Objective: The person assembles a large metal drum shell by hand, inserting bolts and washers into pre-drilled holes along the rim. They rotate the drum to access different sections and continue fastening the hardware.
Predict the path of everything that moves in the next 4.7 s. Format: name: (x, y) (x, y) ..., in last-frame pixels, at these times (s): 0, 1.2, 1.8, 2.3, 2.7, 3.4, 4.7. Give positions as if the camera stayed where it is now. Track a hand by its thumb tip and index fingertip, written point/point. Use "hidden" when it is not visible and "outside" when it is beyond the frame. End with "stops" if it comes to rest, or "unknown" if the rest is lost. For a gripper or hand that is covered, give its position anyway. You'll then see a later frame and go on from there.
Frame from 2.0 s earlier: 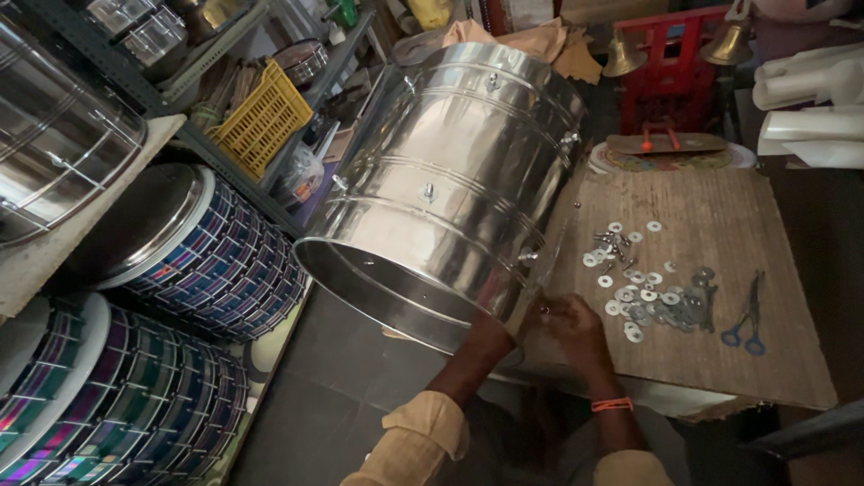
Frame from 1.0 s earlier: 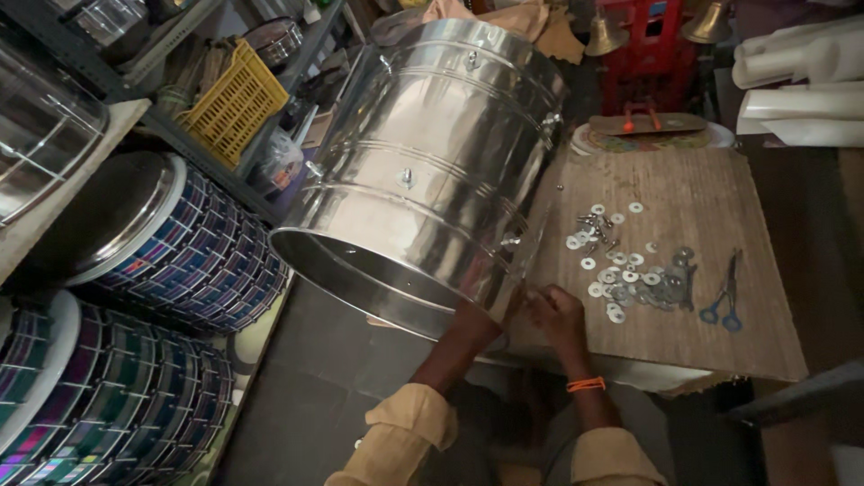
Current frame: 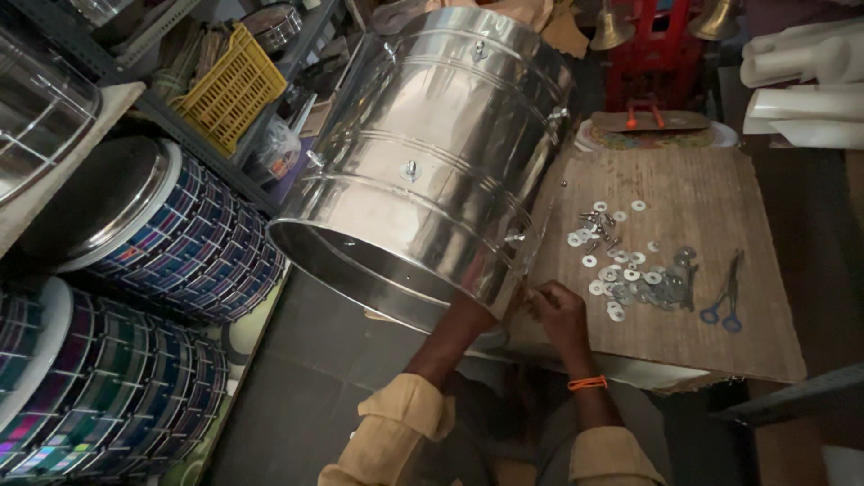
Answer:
left hand: (521, 291)/(500, 242) (521, 288)/(524, 271) (524, 284)/(524, 265) (522, 284)/(523, 268) (518, 286)/(519, 271) (511, 318)/(500, 297) (495, 321)/(501, 286)

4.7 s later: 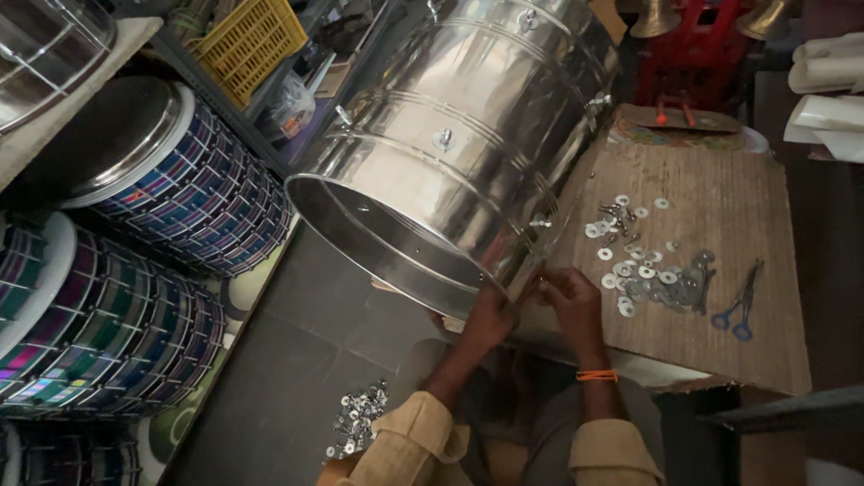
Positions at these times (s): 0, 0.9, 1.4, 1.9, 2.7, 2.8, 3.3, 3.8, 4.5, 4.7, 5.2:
left hand: (511, 306)/(521, 271) (521, 293)/(524, 277) (520, 297)/(519, 276) (529, 289)/(517, 250) (520, 288)/(496, 240) (519, 282)/(499, 239) (521, 283)/(506, 238) (525, 282)/(525, 253) (526, 278)/(521, 240) (522, 274)/(521, 240) (519, 279)/(514, 245)
right hand: (544, 284)/(545, 279) (545, 276)/(542, 284) (543, 278)/(543, 280) (539, 289)/(543, 274) (542, 278)/(533, 281) (538, 288)/(535, 281) (543, 280)/(534, 294) (539, 287)/(541, 279) (539, 287)/(539, 278) (540, 283)/(534, 284) (539, 287)/(543, 276)

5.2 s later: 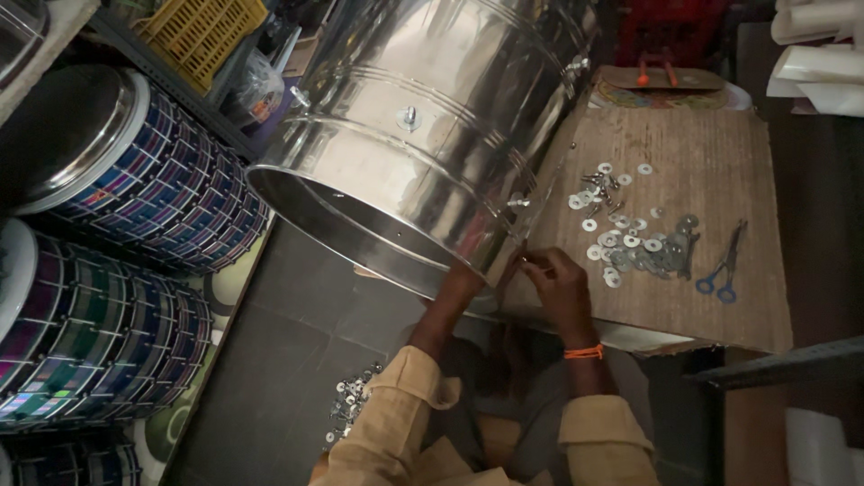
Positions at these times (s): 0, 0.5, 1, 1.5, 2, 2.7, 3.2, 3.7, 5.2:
large steel drum shell: (420, 121) (420, 121) (420, 121) (420, 121) (420, 121) (420, 121) (420, 121) (420, 121) (420, 143)
small chrome drum lug: (522, 261) (525, 263) (524, 251) (524, 250) (529, 251) (530, 251) (521, 247) (519, 245) (522, 233)
left hand: (507, 257)/(500, 223) (495, 238)/(495, 204) (517, 245)/(491, 199) (527, 246)/(501, 200) (471, 287)/(468, 258) (468, 296)/(462, 295) (483, 265)/(480, 238) (509, 253)/(486, 212) (493, 276)/(491, 249)
right hand: (526, 265)/(530, 253) (530, 260)/(518, 265) (522, 256)/(528, 247) (524, 253)/(520, 258) (545, 242)/(534, 263) (537, 249)/(536, 248) (524, 257)/(521, 247) (521, 252)/(520, 254) (576, 250)/(563, 256)

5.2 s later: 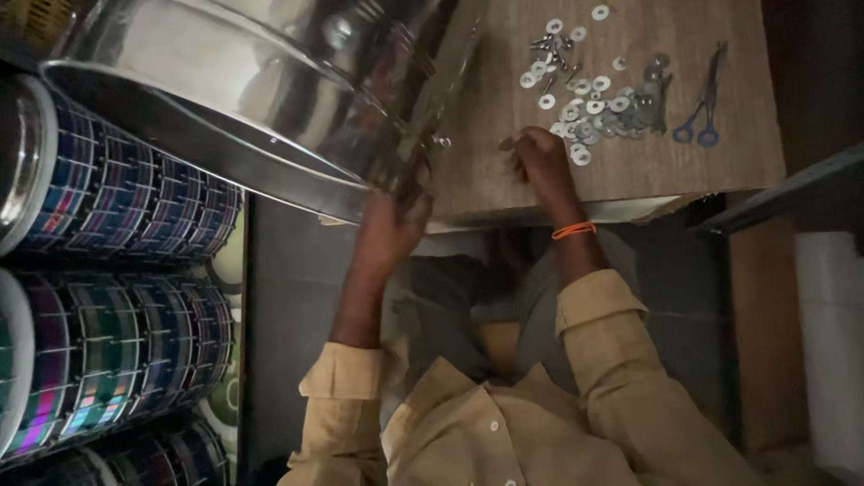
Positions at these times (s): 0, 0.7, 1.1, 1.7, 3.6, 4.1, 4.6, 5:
large steel drum shell: (263, 74) (286, 79) (351, 116) stops
left hand: (425, 201)/(416, 171) (404, 174)/(401, 165) (446, 236)/(416, 203) (511, 259)/(512, 256) (512, 210)/(525, 214) (515, 215)/(528, 219) (511, 206)/(517, 203) (495, 196)/(496, 198)
right hand: (518, 139)/(507, 150) (519, 140)/(508, 149) (497, 163)/(489, 161) (492, 158)/(491, 158) unknown

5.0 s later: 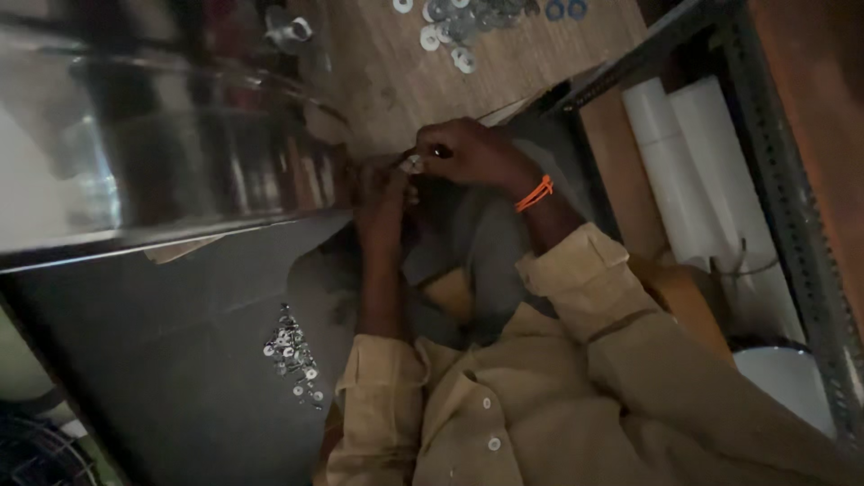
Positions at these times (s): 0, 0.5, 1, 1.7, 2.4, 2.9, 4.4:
flat metal washer: (413, 163) (401, 164) (401, 175) (394, 174) (391, 171) hidden hidden
short steel bolt: hidden (420, 137) (405, 167) (391, 167) (393, 165) (446, 50) hidden
flat metal washer: hidden hidden hidden hidden hidden (506, 44) (543, 11)
left hand: (402, 164)/(402, 164) (393, 171)/(396, 171) (392, 176)/(391, 173) (390, 178)/(390, 166) (378, 170)/(381, 173) (445, 61)/(444, 38) (454, 3)/outside
right hand: (422, 167)/(429, 159) (429, 131)/(415, 125) (412, 168)/(412, 156) (404, 167)/(405, 159) (405, 160)/(399, 156) (521, 54)/(515, 33) (549, 32)/(546, 10)

